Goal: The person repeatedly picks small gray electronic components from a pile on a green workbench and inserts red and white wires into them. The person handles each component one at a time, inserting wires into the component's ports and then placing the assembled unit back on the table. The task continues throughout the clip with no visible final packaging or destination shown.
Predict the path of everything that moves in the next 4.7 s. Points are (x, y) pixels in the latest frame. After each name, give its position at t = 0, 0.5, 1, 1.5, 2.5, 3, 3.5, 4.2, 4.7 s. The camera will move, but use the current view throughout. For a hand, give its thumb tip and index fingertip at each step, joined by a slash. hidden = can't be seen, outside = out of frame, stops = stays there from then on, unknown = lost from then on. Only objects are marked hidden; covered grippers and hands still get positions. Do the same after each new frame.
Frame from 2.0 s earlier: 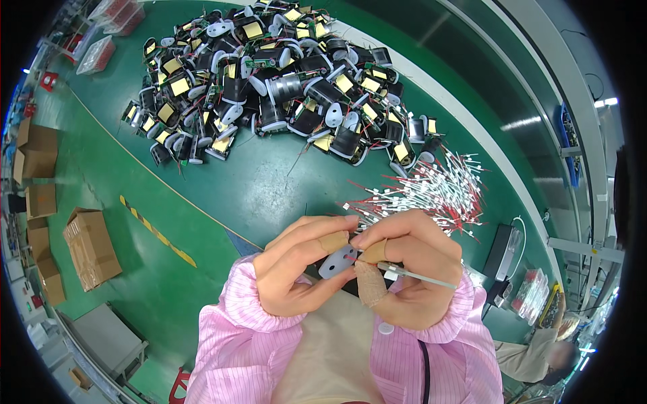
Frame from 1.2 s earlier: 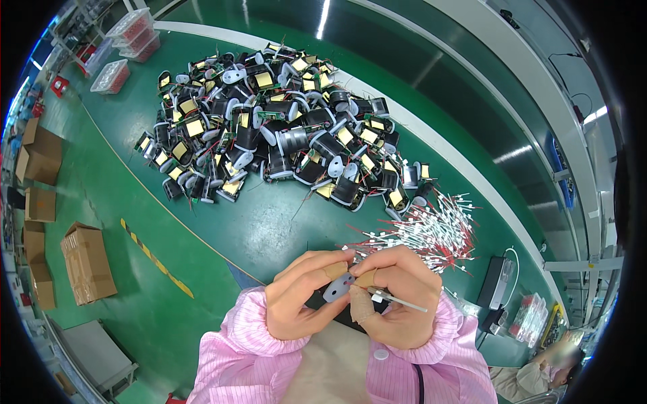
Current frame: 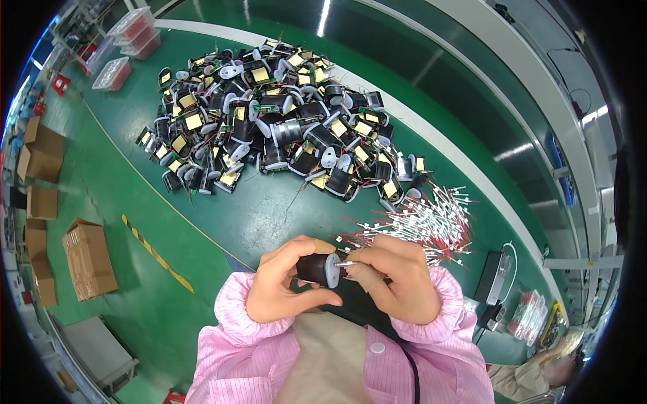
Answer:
black component with gray cap: (318, 270) (337, 266) (347, 246) (500, 141) stops
white tube with red wires: (350, 265) (368, 262) (366, 245) (493, 144) stops
black component with gray cap: (207, 180) (207, 180) (207, 180) (210, 190) (264, 223) (324, 245) (336, 250) (331, 255) (322, 249)
white tube with red wires: hidden hidden hidden hidden (369, 245) (357, 262) (372, 276) (384, 267) (397, 250)
left hand: (335, 288)/(329, 250) (335, 277)/(335, 255) (333, 257)/(327, 226) (214, 193)/(200, 181) (259, 228)/(251, 199) (338, 271)/(338, 267) (345, 276)/(353, 271) (343, 283)/(349, 276) (334, 272)/(341, 259)
right hand: (351, 272)/(353, 260) (356, 279)/(358, 275) (379, 252)/(380, 247) (405, 236)/(405, 219) (388, 249)/(385, 239) (377, 263)/(372, 253) (355, 281)/(351, 271) (352, 280)/(352, 273) (367, 264)/(369, 256)

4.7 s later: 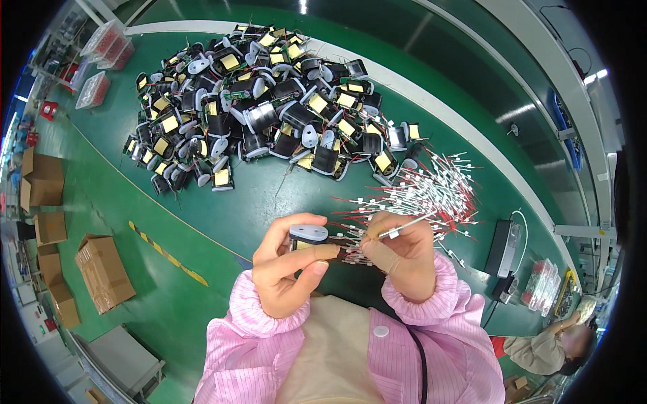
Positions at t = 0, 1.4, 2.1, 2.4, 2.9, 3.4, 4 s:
black component with gray cap: (307, 238) (335, 272) (334, 280) (336, 280) (333, 279) (332, 275) (334, 270)
white tube with red wires: (392, 231) (408, 281) (402, 288) (399, 290) (395, 297) (397, 287) (397, 288)
left hand: (323, 260)/(331, 246) (349, 279)/(329, 257) (348, 283)/(330, 265) (347, 282)/(330, 265) (345, 282)/(327, 265) (345, 279)/(330, 261) (348, 277)/(332, 258)
right hand: (361, 249)/(361, 240) (362, 277)/(367, 270) (354, 282)/(361, 272) (359, 281)/(364, 274) (355, 285)/(364, 275) (361, 278)/(362, 269) (362, 277)/(366, 266)

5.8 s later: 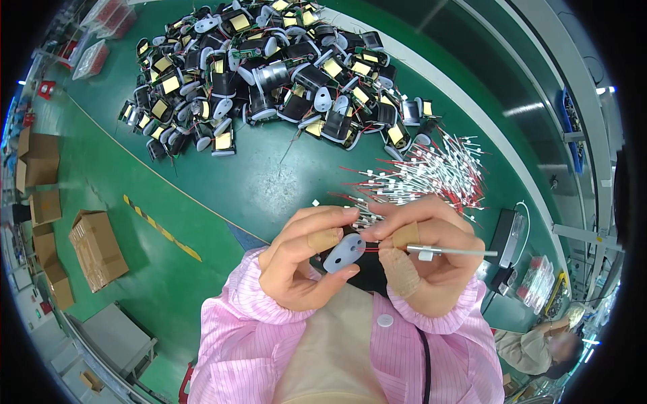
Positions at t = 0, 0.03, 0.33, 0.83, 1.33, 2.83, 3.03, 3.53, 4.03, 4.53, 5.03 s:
black component with gray cap: (342, 254) (342, 254) (340, 256) (334, 252) (331, 245) stops
white tube with red wires: (431, 250) (431, 252) (423, 264) (409, 270) (396, 267) (395, 266) (392, 264) (394, 262) (391, 265) (390, 270) (395, 264)
left hand: (355, 266)/(338, 230) (355, 267)/(338, 231) (355, 268)/(336, 236) (349, 264)/(329, 231) (345, 255)/(326, 226) (345, 257)/(325, 225) (343, 254)/(323, 224) (345, 256)/(327, 224) (346, 257)/(328, 224) (344, 259)/(324, 223) (342, 261)/(324, 224)
right hand: (379, 253)/(381, 242) (378, 254)/(380, 244) (372, 261)/(377, 249) (358, 259)/(368, 246) (359, 250)/(357, 241) (361, 249)/(359, 240) (358, 250)/(356, 238) (354, 255)/(360, 240) (350, 252)/(358, 239) (345, 254)/(356, 240) (352, 254)/(363, 236)

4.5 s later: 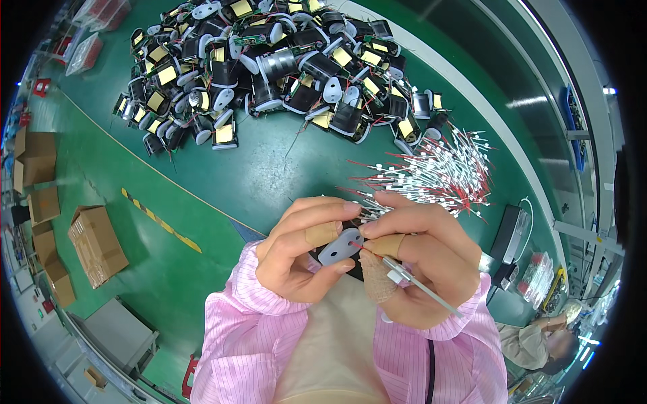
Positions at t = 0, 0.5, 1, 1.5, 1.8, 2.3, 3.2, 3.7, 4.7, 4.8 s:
black component with gray cap: (340, 246) (334, 246) (334, 246) (337, 245) (339, 246) (341, 250) (348, 254) (352, 254) stops
white tube with red wires: (406, 275) (406, 268) (405, 272) (403, 269) (405, 268) (399, 284) (400, 288) (404, 291) (404, 300) (402, 303)
left hand: (356, 260)/(338, 225) (355, 263)/(338, 226) (355, 265)/(340, 227) (358, 262)/(343, 229) (358, 262)/(346, 231) (360, 266)/(346, 233) (365, 268)/(348, 236) (365, 269)/(348, 237) (368, 272)/(353, 236) (368, 273)/(353, 238)
right hand: (360, 258)/(373, 245) (367, 257)/(381, 241) (366, 260)/(379, 245) (367, 258)/(380, 246) (369, 259)/(380, 245) (367, 260)/(380, 250) (371, 262)/(381, 253) (372, 265)/(381, 255) (368, 263)/(385, 259) (368, 269)/(384, 265)

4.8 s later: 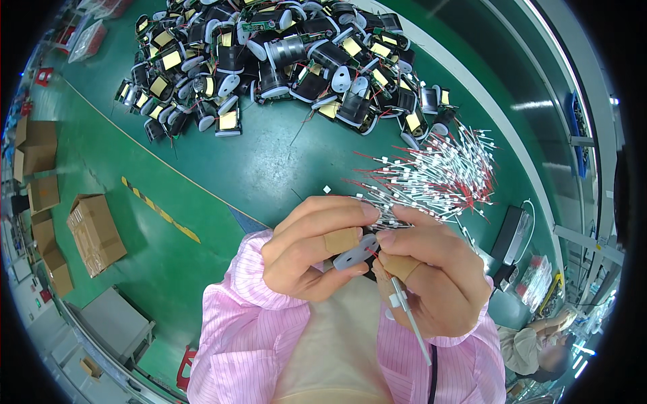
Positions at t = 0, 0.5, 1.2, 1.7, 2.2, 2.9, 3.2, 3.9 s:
black component with gray cap: (355, 251) (353, 252) (356, 240) (344, 228) (345, 219) (493, 88) (556, 139) (556, 139)
white tube with red wires: (402, 299) (392, 300) (403, 249) (387, 227) (367, 219) (502, 104) (549, 139) (549, 139)
black component with gray cap: (228, 121) (228, 121) (228, 121) (228, 121) (228, 121) (228, 121) (234, 126) (277, 178)
left hand: (373, 266)/(360, 228) (374, 268)/(363, 227) (368, 268)/(363, 201) (346, 238)/(355, 206) (355, 235)/(353, 211) (242, 136)/(214, 120) (238, 135)/(220, 122) (245, 167)/(241, 147)
right hand: (374, 262)/(391, 257) (374, 268)/(387, 255) (370, 253)/(377, 231) (380, 234)/(374, 219) (375, 229)/(380, 229) (516, 116)/(494, 108) (402, 167)/(400, 161) (374, 191)/(375, 182)

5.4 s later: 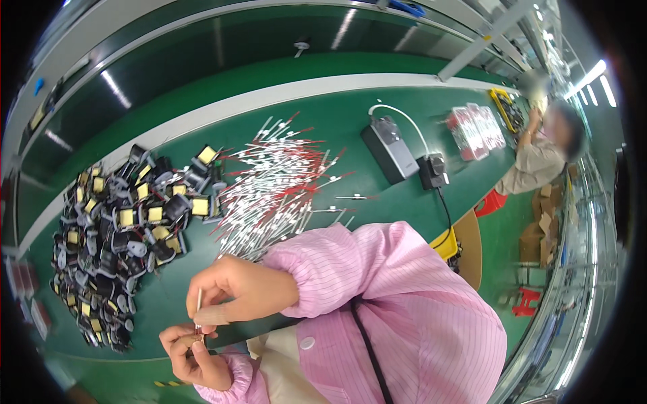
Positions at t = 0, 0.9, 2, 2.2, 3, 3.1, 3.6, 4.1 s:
black component with gray cap: (194, 345) (182, 335) (187, 325) (189, 324) (194, 330) (193, 332) (191, 333) (181, 341)
white tube with red wires: (199, 308) (226, 277) (266, 300) (287, 276) (237, 270) (230, 271) (213, 282) (215, 284)
left hand: (196, 340)/(201, 339) (214, 330)/(191, 306) (192, 333)/(179, 309) (204, 329)/(194, 302) (229, 320)/(191, 292) (234, 316)/(188, 300) (225, 314)/(180, 301) (207, 338)/(189, 298)
right hand: (203, 328)/(202, 323) (219, 302)/(212, 299) (252, 324)/(250, 321) (272, 300)/(269, 298) (234, 289)/(230, 289) (230, 292)/(223, 291) (215, 302)/(207, 300) (214, 309)/(204, 305)

